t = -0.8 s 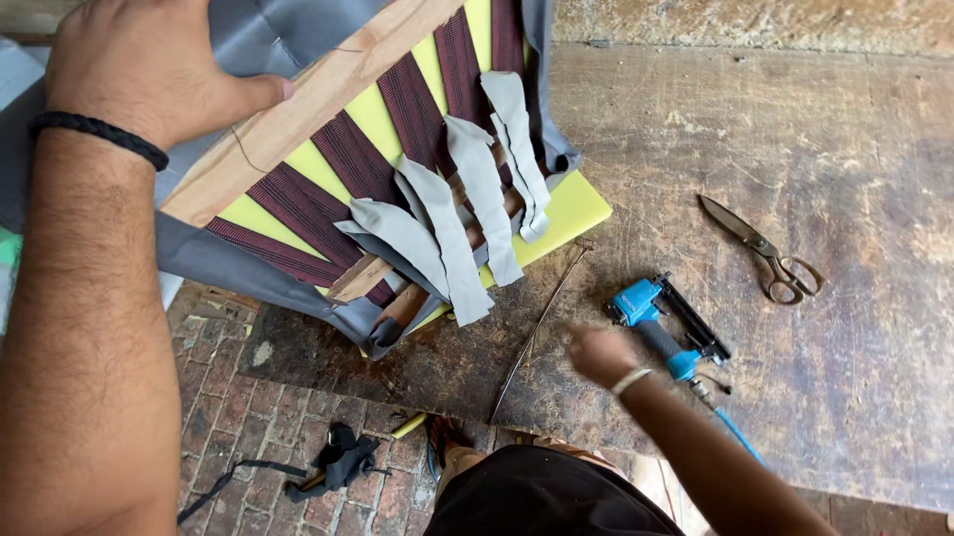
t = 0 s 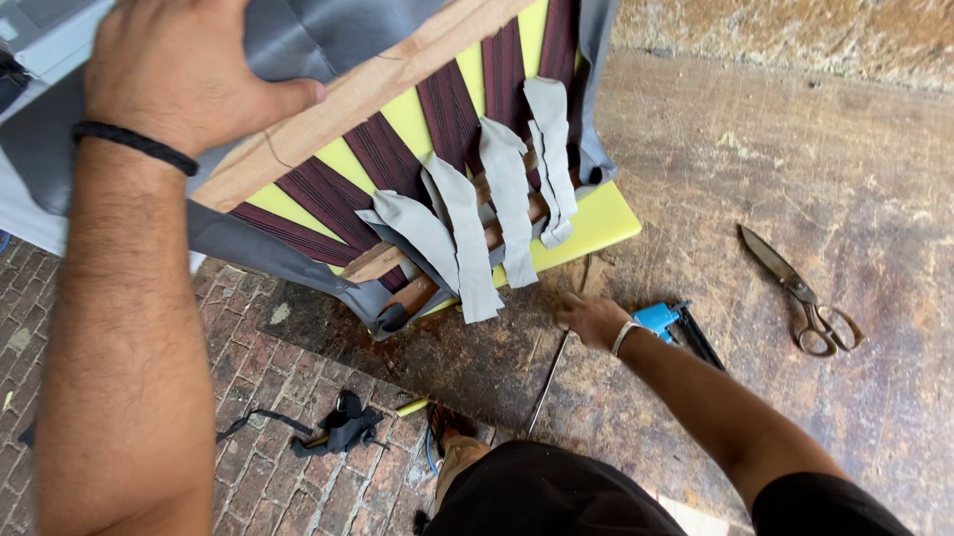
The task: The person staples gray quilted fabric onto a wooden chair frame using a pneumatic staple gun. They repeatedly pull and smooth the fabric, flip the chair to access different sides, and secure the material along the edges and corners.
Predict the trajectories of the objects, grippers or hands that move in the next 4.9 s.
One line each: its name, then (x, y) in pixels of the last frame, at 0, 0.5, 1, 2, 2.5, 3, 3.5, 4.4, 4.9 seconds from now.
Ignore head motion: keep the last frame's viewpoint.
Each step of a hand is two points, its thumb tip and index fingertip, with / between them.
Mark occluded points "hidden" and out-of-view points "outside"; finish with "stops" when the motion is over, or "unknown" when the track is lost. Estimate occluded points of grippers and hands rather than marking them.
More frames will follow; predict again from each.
wooden chair frame with gray upholstery: (395, 149) (368, 153) (373, 145) (337, 31) (273, 76) (377, 175) (461, 243) (434, 255) (379, 158)
long thin metal rod: (566, 337) (680, 198) (682, 218) stops
left hand: (299, 98)/(243, 2) (271, 81)/(207, 6) (224, 228)/(94, 85) (398, 245)/(411, 238) (114, 89)/(88, 25) (142, 231)/(237, 156) (408, 136)/(446, 140) (258, 296)/(354, 255) (348, 78)/(387, 21)
right hand: (578, 327)/(552, 317) (660, 222)/(667, 200) (523, 243)/(535, 234) (221, 2)/outside (319, 171)/(269, 106) (499, 241)/(499, 211) (534, 331)/(567, 287) (478, 414)/(520, 366) (424, 211)/(444, 168)

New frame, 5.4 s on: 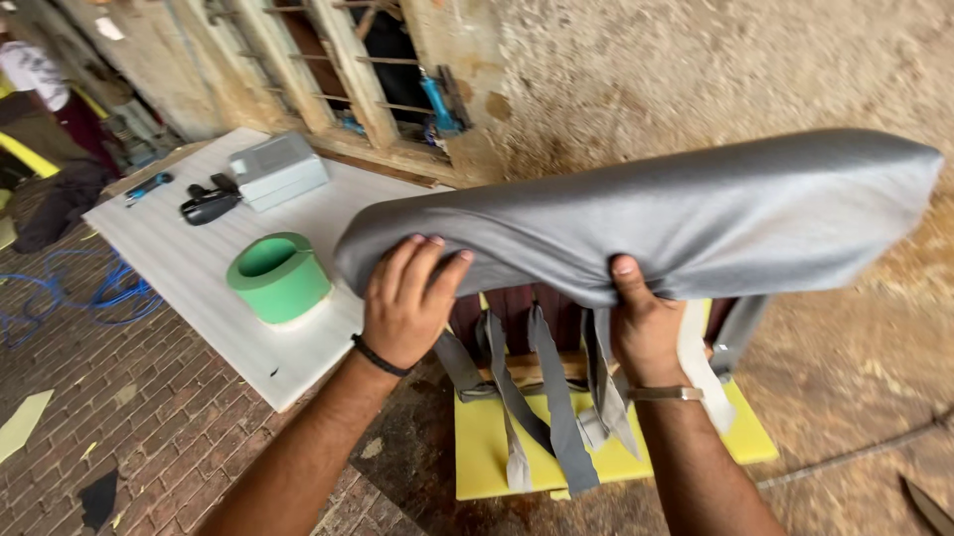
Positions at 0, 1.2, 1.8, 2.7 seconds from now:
wooden chair frame with gray upholstery: (611, 275) (559, 270) (555, 296) (590, 280)
left hand: (460, 284)/(472, 257) (553, 358)/(549, 351) (661, 173)/(667, 115) (633, 239)/(616, 134)
right hand: (626, 265)/(648, 230) (674, 208)/(638, 220) (666, 240)/(637, 223) (640, 226)/(609, 222)

